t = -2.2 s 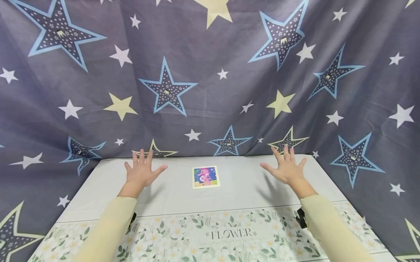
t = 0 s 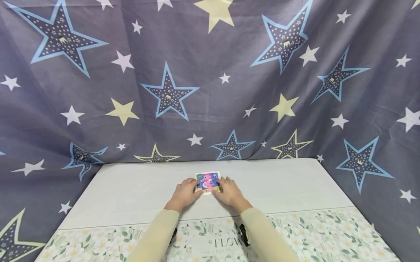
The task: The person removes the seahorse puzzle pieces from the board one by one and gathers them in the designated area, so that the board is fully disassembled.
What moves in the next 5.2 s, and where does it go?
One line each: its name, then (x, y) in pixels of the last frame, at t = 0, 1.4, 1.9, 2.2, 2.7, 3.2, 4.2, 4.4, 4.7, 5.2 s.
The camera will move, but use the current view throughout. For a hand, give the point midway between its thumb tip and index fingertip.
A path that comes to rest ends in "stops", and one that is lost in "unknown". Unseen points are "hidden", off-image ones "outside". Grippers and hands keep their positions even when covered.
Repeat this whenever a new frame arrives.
seahorse puzzle board with pale frame: (208, 183) (215, 199) stops
blue puzzle piece: (215, 175) (223, 191) stops
pink seahorse-head puzzle piece: (207, 176) (215, 192) stops
left hand: (197, 186) (204, 204) (204, 204) stops
right hand: (211, 184) (220, 203) (220, 204) (220, 204) (220, 203) (220, 192) stops

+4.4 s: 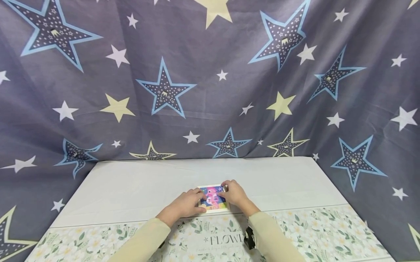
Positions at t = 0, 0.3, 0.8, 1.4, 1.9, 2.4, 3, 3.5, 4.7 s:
blue puzzle piece: (220, 189) (220, 189) (220, 189) (220, 189) (220, 189) (219, 188) (219, 187) (219, 187) (231, 183)
right hand: (216, 189) (216, 189) (216, 189) (216, 188) (216, 188) (216, 188) (217, 186) (217, 186) (230, 181)

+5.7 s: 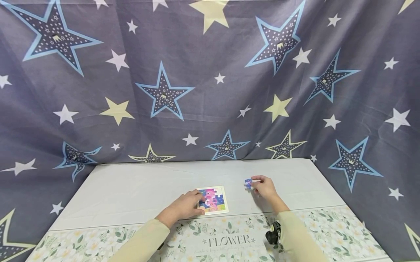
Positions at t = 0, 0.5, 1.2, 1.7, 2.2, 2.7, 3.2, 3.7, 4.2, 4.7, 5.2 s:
blue puzzle piece: (248, 183) (258, 183) (271, 183) (274, 186) stops
right hand: (247, 180) (257, 180) (270, 182) (272, 184) (273, 185) (270, 187) (270, 188) (270, 188) (267, 185) (254, 184) (235, 188)

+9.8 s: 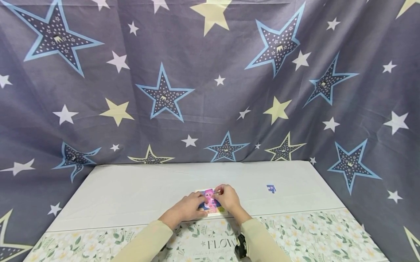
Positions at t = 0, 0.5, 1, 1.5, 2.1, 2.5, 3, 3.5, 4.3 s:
pink seahorse-head puzzle piece: (209, 193) (210, 192) (216, 190) (226, 189) (239, 188) (246, 188) (253, 187) (258, 188) (260, 188)
right hand: (210, 193) (210, 192) (217, 190) (226, 189) (239, 189) (246, 188) (254, 187) (260, 188) (261, 188)

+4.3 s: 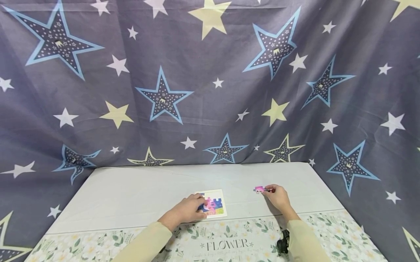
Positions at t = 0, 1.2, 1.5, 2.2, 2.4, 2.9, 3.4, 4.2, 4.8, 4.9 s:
right hand: (260, 190) (260, 190) (257, 189) (233, 190) (228, 192) (219, 193) (210, 195) (201, 197) stops

